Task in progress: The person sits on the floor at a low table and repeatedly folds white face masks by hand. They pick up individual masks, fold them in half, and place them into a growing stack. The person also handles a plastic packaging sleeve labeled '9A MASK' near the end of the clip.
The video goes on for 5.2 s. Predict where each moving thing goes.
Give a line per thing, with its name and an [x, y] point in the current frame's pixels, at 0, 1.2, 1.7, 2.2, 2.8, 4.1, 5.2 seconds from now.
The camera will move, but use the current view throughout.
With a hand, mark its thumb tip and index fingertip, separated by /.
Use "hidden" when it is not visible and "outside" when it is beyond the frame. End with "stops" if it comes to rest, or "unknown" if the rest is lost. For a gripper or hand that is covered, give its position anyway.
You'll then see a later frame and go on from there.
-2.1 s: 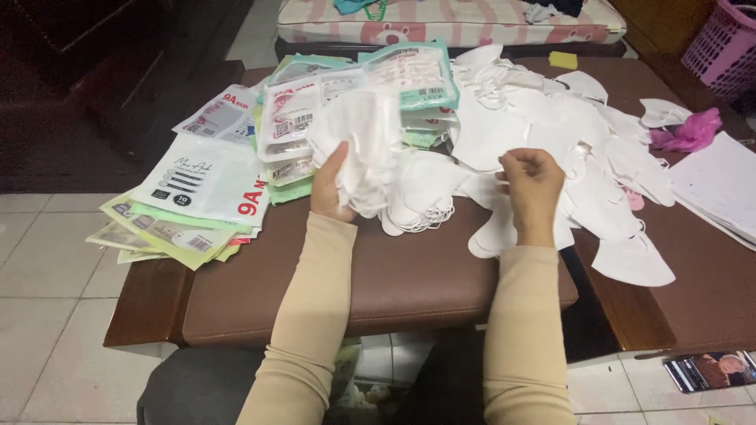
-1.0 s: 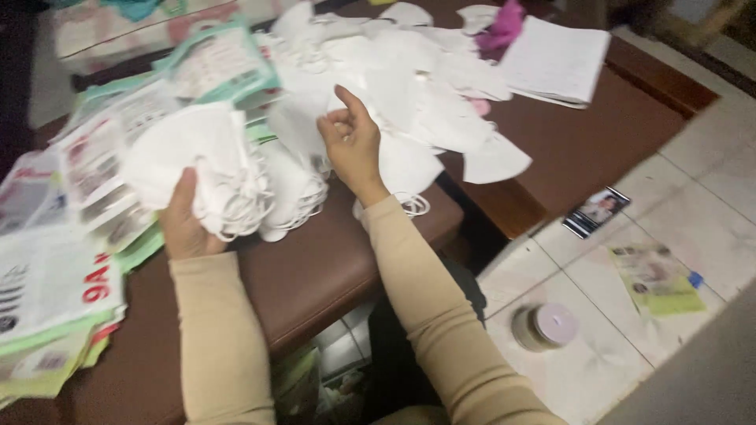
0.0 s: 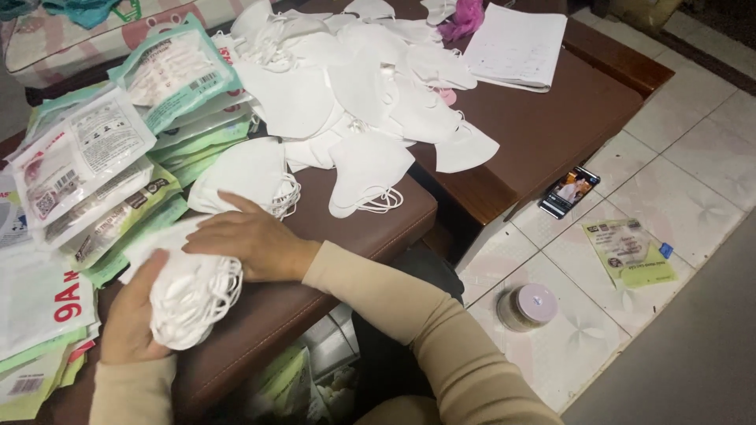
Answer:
stack of white face masks: [187, 281] [171, 262] [175, 264] [184, 269] [205, 270] [138, 255] [172, 248]
stack of white face masks: [246, 179] [246, 179] [246, 179] [246, 179] [246, 179] [237, 177] [308, 117]
left hand: [163, 254]/[189, 244] [204, 292]/[181, 284] [219, 291]/[191, 247] [200, 282]/[188, 254] [221, 292]/[197, 250] [106, 251]/[107, 235] [140, 243]/[156, 229]
right hand: [207, 265]/[187, 247] [210, 291]/[211, 237] [214, 287]/[205, 220] [212, 283]/[193, 221] [213, 292]/[191, 213] [251, 190]/[282, 129] [213, 219]/[213, 215]

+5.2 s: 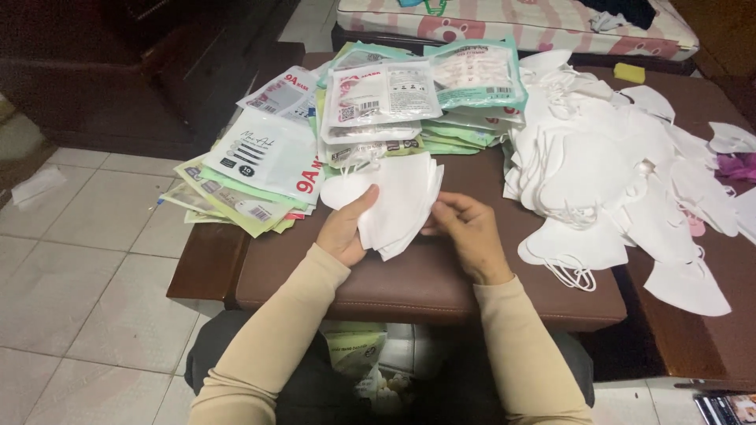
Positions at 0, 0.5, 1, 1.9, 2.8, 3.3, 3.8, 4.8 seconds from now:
right hand: [434, 202]/[429, 197] [441, 200]/[433, 193] [435, 206]/[434, 189] [435, 205]/[431, 195] [439, 205]/[437, 192] [420, 225]/[426, 201] [426, 213]/[430, 193] [443, 198]/[450, 180]

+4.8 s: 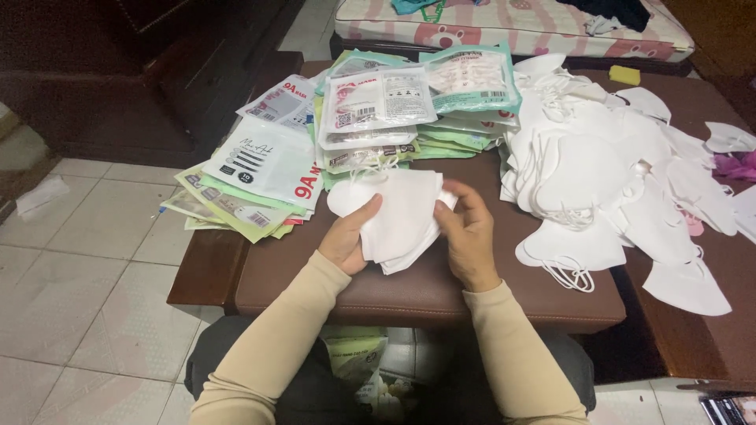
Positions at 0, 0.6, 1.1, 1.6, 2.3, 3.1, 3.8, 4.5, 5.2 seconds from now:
stack of white face masks: [396, 215] [393, 213] [384, 206] [404, 210] [412, 198] [416, 203] [477, 198] [476, 199] [457, 183]
white 9A MASK plastic sleeve: [266, 163] [266, 163] [266, 163] [266, 163] [266, 163] [271, 166] [378, 262] [358, 252] [344, 254]
left hand: [382, 196]/[392, 191] [371, 187]/[393, 190] [387, 200]/[364, 180] [404, 232]/[372, 162] [368, 218]/[367, 203] [213, 170]/[210, 166] [343, 193]/[343, 192] [416, 288]/[409, 275] [410, 268]/[415, 258]
right hand: [439, 202]/[445, 184] [430, 207]/[431, 198] [420, 226]/[440, 171] [396, 238]/[411, 199] [407, 208]/[422, 188] [417, 215]/[429, 197] [465, 204]/[491, 193] [481, 209]/[499, 188] [466, 190]/[481, 172]

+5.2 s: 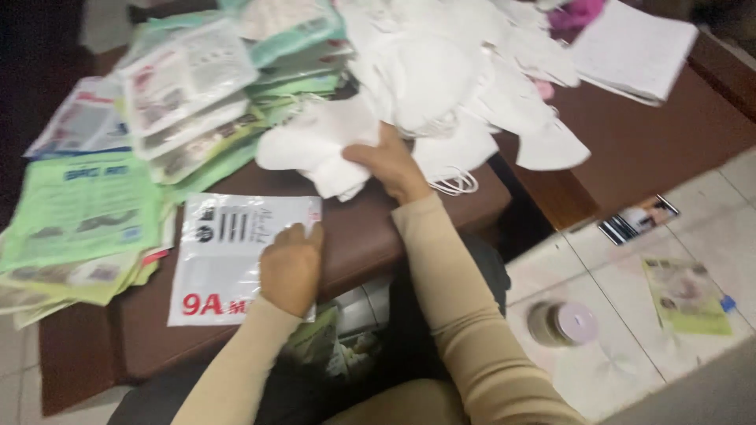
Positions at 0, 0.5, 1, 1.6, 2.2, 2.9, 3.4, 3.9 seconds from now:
stack of white face masks: [324, 144] [331, 142] [332, 210] [303, 269] [310, 293] [281, 230] [297, 229] [298, 215]
white 9A MASK plastic sleeve: [242, 260] [251, 255] [238, 249] [261, 225] [246, 215] [246, 244] [204, 253] [194, 247]
left hand: [313, 247]/[316, 235] [308, 289]/[337, 236] [290, 245]/[287, 238] [272, 230]/[274, 231] [205, 215]/[203, 204] [260, 217]/[240, 194] [249, 220]/[247, 200] [263, 220]/[247, 188]
right hand: [334, 148]/[345, 124] [344, 147]/[351, 125] [356, 197]/[350, 175] [317, 250]/[291, 248] [312, 266]/[278, 263] [295, 226]/[292, 200] [320, 225]/[312, 194] [297, 213]/[289, 194]

